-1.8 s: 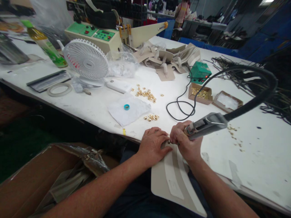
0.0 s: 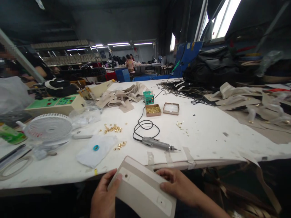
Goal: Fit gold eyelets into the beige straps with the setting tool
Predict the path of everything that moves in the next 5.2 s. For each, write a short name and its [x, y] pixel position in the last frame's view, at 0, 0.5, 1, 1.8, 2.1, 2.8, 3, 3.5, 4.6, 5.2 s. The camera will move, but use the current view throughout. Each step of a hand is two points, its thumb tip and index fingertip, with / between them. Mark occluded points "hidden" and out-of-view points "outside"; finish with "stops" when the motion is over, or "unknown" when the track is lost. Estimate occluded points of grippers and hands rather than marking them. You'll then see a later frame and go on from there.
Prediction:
beige panel with handle: [143, 188] [158, 206] [152, 193] [155, 179] [155, 180] [155, 180] [155, 180] [156, 180] [156, 180] [156, 185]
left hand: [120, 173]/[116, 170] [152, 191]/[155, 181] [158, 163]/[155, 148] [163, 157]/[162, 140] [163, 156]/[161, 140] [163, 157]/[161, 140] [163, 157]/[162, 141] [163, 157]/[162, 141] [163, 156]/[162, 141] [157, 157]/[156, 147]
right hand: [161, 188]/[153, 180] [161, 174]/[156, 175] [173, 148]/[172, 148] [173, 149]/[172, 146] [172, 149]/[172, 148] [172, 148]/[171, 148] [172, 149]/[172, 147] [172, 149]/[171, 144] [173, 149]/[171, 147] [184, 165]/[183, 157]

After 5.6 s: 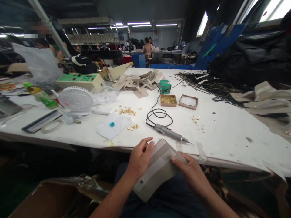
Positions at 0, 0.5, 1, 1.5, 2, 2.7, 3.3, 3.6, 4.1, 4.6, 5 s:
beige panel with handle: [157, 168] [136, 168] [130, 166] [126, 166] [137, 164] [149, 162] [150, 161] [154, 162] [148, 167] [151, 169] [149, 165]
gold metal fitting: hidden hidden [135, 128] [135, 128] [138, 155] hidden hidden hidden hidden hidden hidden
left hand: [151, 142]/[152, 139] [134, 162]/[139, 155] [124, 160]/[131, 158] [120, 160]/[127, 157] [134, 160]/[137, 153] [146, 166]/[149, 152] [155, 175]/[146, 155] [156, 173]/[152, 151] [147, 145]/[146, 142] [146, 146]/[146, 140] [146, 142]/[145, 131]
right hand: [173, 157]/[168, 160] [134, 150]/[134, 148] [136, 126]/[136, 129] [134, 127]/[137, 128] [140, 154]/[140, 155] [150, 155]/[150, 156] [149, 179]/[145, 157] [155, 150]/[154, 159] [149, 141]/[151, 147] [152, 143]/[153, 144] [151, 142]/[152, 141]

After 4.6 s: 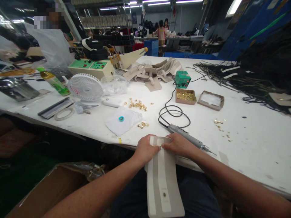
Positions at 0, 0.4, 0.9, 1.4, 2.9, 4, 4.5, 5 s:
gray corded electric screwdriver: [188, 137] [188, 137] [188, 137] [188, 137] [188, 137] [188, 137] [188, 137] [183, 133]
beige panel with handle: [163, 176] [161, 171] [163, 161] [163, 157] [160, 177] [157, 178] [157, 176] [160, 175]
small gold screw: hidden hidden hidden [233, 135] hidden [159, 145] [160, 143] hidden
left hand: [158, 148]/[157, 141] [158, 143]/[158, 131] [163, 144]/[161, 139] [163, 145]/[160, 138] [162, 149]/[162, 144] stops
right hand: [164, 145]/[166, 147] [164, 144]/[165, 143] [179, 138]/[178, 132] [238, 139]/[233, 137] unknown

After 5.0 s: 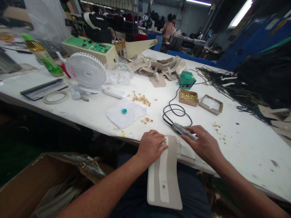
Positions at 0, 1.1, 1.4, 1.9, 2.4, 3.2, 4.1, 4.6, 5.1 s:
gray corded electric screwdriver: [186, 133] [197, 123] [195, 123] [190, 125] [192, 123] [196, 125] [191, 125] [187, 128] [195, 138]
beige panel with handle: [164, 171] [164, 174] [164, 174] [166, 175] [167, 175] [167, 174] [168, 175] [167, 170] [172, 170]
left hand: [167, 147]/[167, 141] [167, 146]/[167, 142] [168, 146]/[167, 142] [168, 144]/[166, 142] [169, 144]/[168, 142] [168, 144]/[167, 142] [168, 145]/[167, 141] [167, 146]/[166, 134] [170, 149]/[173, 141]
right hand: [182, 136]/[184, 132] [174, 126]/[177, 133] [172, 127]/[176, 134] [167, 131]/[172, 133] [170, 130]/[175, 132] [173, 130]/[177, 134] [170, 131]/[175, 135] [187, 133]/[186, 127] [188, 148]/[188, 138]

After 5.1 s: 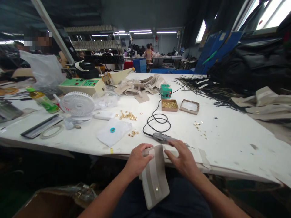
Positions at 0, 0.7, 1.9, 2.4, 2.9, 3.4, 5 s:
beige panel with handle: [154, 174] [149, 162] [150, 168] [156, 171] [149, 161] [144, 148] hidden
gold metal fitting: hidden [150, 154] [149, 164] [151, 145] [144, 139] [136, 133] hidden
left hand: [151, 155]/[153, 148] [145, 159]/[149, 155] [144, 163]/[151, 163] [145, 154]/[153, 151] [150, 156]/[154, 155] [150, 163]/[155, 165] [151, 140]/[150, 143]
right hand: [166, 150]/[166, 142] [149, 175]/[145, 167] [150, 165]/[151, 179] [163, 152]/[161, 158] [165, 169]/[164, 166] [156, 172]/[161, 187] [248, 107]/[241, 109]

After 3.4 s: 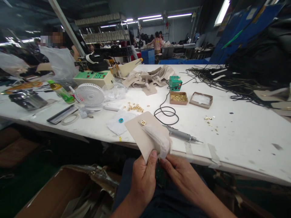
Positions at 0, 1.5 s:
left hand: [156, 151]/[160, 154] [157, 130]/[156, 134]
right hand: [161, 160]/[165, 174] [276, 98]/[266, 101]

